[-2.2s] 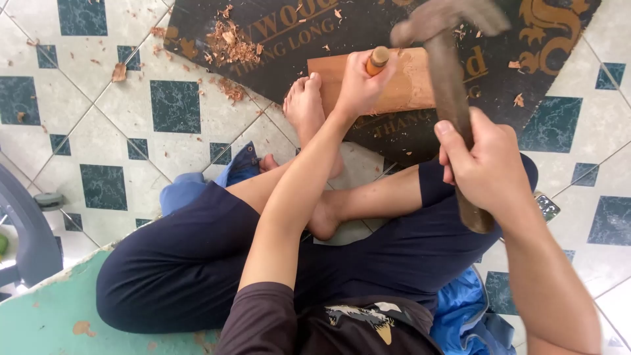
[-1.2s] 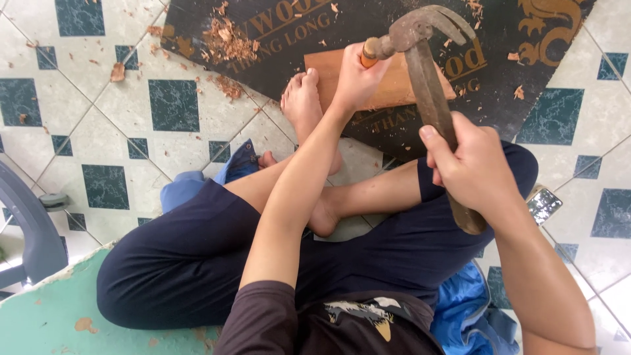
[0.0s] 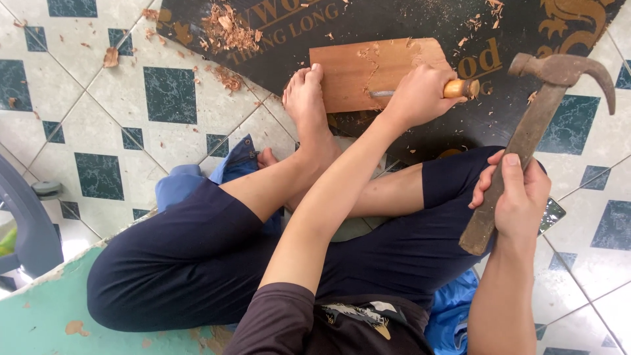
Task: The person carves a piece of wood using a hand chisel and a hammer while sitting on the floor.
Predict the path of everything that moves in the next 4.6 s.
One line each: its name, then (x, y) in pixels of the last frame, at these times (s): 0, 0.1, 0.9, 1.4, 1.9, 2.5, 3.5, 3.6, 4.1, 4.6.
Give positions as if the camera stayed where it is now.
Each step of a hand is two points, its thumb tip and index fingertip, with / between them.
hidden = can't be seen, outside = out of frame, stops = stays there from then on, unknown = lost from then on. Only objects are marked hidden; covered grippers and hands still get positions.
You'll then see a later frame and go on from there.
claw hammer with wooden handle: (523, 143) (521, 144) (500, 172) (485, 174) (496, 172) (488, 177) (487, 174) (487, 174) (479, 163) (481, 168)
chisel with orange handle: (426, 91) (426, 92) (425, 101) (423, 99) (422, 98) (418, 106) (422, 96) (416, 96) (409, 95) (419, 100)
reddish-brown wood block: (380, 75) (380, 75) (380, 75) (380, 75) (380, 75) (380, 75) (380, 75) (373, 79) (362, 76) (376, 85)
left hand: (459, 97)/(443, 97) (460, 98)/(444, 98) (455, 114)/(449, 106) (450, 111)/(448, 102) (450, 112)/(445, 100) (445, 120)/(439, 109) (443, 101)/(444, 103) (439, 102)/(443, 90) (431, 98)/(429, 94) (438, 103)/(436, 100)
right hand: (512, 153)/(491, 163) (508, 154)/(488, 164) (485, 175)/(465, 179) (472, 173)/(456, 178) (485, 174)/(470, 179) (478, 180)/(464, 182) (480, 172)/(464, 179) (481, 174)/(463, 180) (473, 165)/(455, 171) (476, 167)/(458, 174)

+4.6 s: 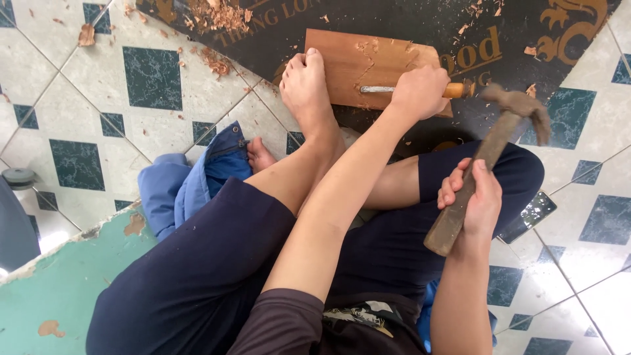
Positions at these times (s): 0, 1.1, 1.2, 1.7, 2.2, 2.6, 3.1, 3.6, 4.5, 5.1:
claw hammer with wooden handle: (483, 162) (453, 153) (459, 157) (485, 164) (467, 165) (481, 157) (479, 157) (487, 151) (500, 143) (490, 142)
chisel with orange handle: (418, 90) (394, 77) (406, 83) (421, 90) (410, 88) (414, 89) (420, 82) (415, 82) (412, 77) (412, 75)
left hand: (438, 94)/(436, 90) (411, 78)/(411, 80) (459, 107)/(428, 83) (453, 102)/(440, 93) (428, 98)/(428, 92) (453, 104)/(438, 91) (443, 89)/(438, 86) (447, 91)/(432, 86) (432, 79)/(432, 78) (432, 76)/(432, 75)
right hand: (478, 161)/(460, 167) (447, 156)/(432, 162) (454, 157)/(435, 161) (480, 167)/(459, 169) (460, 164)/(444, 171) (470, 162)/(452, 166) (473, 160)/(456, 166) (480, 150)/(463, 160) (500, 137)/(480, 145) (485, 135)/(467, 148)

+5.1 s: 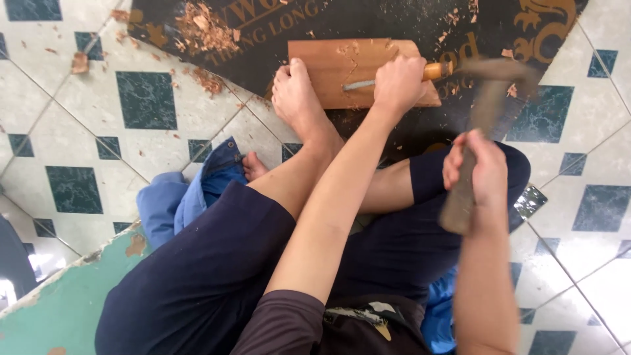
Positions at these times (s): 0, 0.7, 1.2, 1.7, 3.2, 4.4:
claw hammer with wooden handle: (477, 136) (495, 126) (489, 122) (491, 122) (502, 104) (487, 121)
chisel with orange handle: (398, 78) (399, 74) (400, 73) (398, 72) (399, 65) (398, 73)
left hand: (417, 78)/(417, 77) (419, 74)/(417, 74) (424, 75)/(418, 71) (422, 71)/(416, 68) (422, 61)/(417, 61) (415, 71)/(413, 70)
right hand: (472, 130)/(456, 144) (490, 122)/(472, 133) (485, 118)/(467, 128) (484, 118)/(468, 130) (497, 99)/(480, 114) (483, 116)/(467, 131)

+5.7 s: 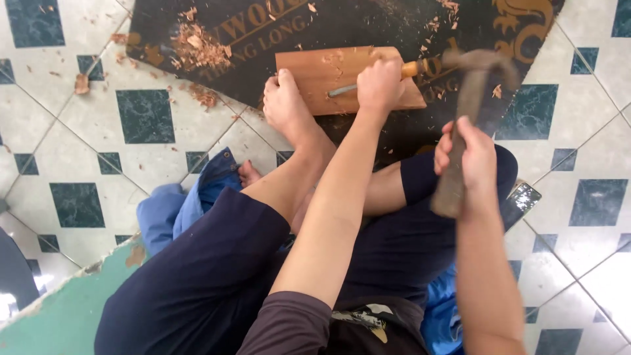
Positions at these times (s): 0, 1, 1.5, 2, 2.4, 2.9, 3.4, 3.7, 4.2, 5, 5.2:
claw hammer with wooden handle: (463, 123) (466, 120) (468, 120) (496, 110) (507, 111) (484, 122) (463, 123) (458, 125) (483, 77) (456, 16) (449, 16)
chisel with orange handle: (380, 79) (379, 79) (379, 78) (383, 84) (399, 78) (387, 77) (386, 81) (384, 82) (331, 38) (330, 32) (329, 31)
left hand: (394, 76)/(393, 62) (394, 76)/(394, 71) (400, 76)/(396, 70) (410, 59)/(398, 80) (431, 56)/(424, 63) (406, 75)/(405, 73) (404, 80)/(403, 80) (399, 82)/(402, 80) (354, 2)/(338, 35) (341, 7)/(333, 29) (340, 1)/(331, 27)
right hand: (462, 117)/(445, 131) (465, 113)/(448, 127) (461, 114)/(449, 129) (494, 107)/(477, 115) (507, 109)/(488, 115) (480, 116)/(467, 128) (462, 116)/(445, 133) (455, 122)/(440, 135) (478, 71)/(463, 88) outside/(437, 22) outside/(425, 4)

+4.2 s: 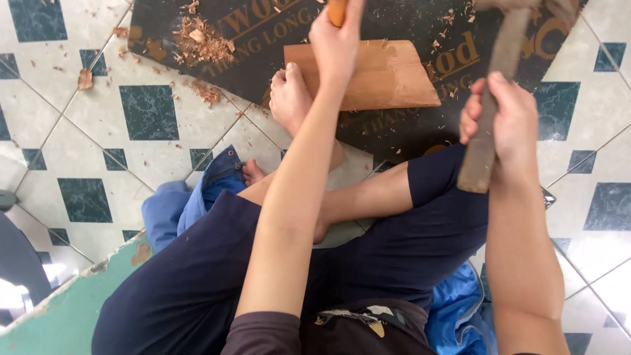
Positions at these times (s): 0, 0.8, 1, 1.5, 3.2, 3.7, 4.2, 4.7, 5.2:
claw hammer with wooden handle: (496, 79) (469, 15) (461, 15) (466, 16) hidden hidden (510, 44) (480, 48) (558, 64)
chisel with orange handle: (335, 35) (335, 28) (333, 26) (342, 26) (348, 30) (342, 30) (346, 34) (358, 46) (386, 74)
left hand: outside/(343, 31) (346, 2)/(337, 25) outside/(335, 23) outside/(341, 25) (360, 3)/(350, 30) (353, 3)/(342, 29) (360, 4)/(351, 32) (385, 15)/(375, 45) (418, 63)/(409, 65)
right hand: (492, 73)/(474, 91) outside/(447, 22) outside/(435, 2) outside/(440, 19) unknown

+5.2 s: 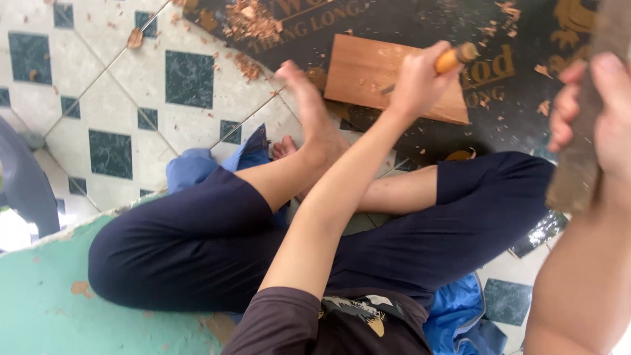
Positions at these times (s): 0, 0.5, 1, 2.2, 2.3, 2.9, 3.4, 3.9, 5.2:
claw hammer with wooden handle: (601, 74) (589, 129) (606, 109) (541, 135) (545, 137) (540, 131) stops
chisel with orange handle: (426, 71) (434, 73) (442, 81) (379, 52) (383, 47) (391, 33) (375, 31) (383, 22) (383, 46)
left hand: (459, 64)/(450, 64) (468, 63)/(451, 71) (471, 77)/(453, 80) (406, 29)/(392, 59) (410, 24)/(394, 60) (426, 17)/(390, 39) outside/(388, 18) outside/(395, 21) (408, 19)/(391, 50)
right hand: (601, 58)/(563, 78) (595, 98)/(567, 104) (604, 108)/(567, 122) (515, 147)/(502, 150) (522, 148)/(507, 151) (517, 141)/(502, 146) stops

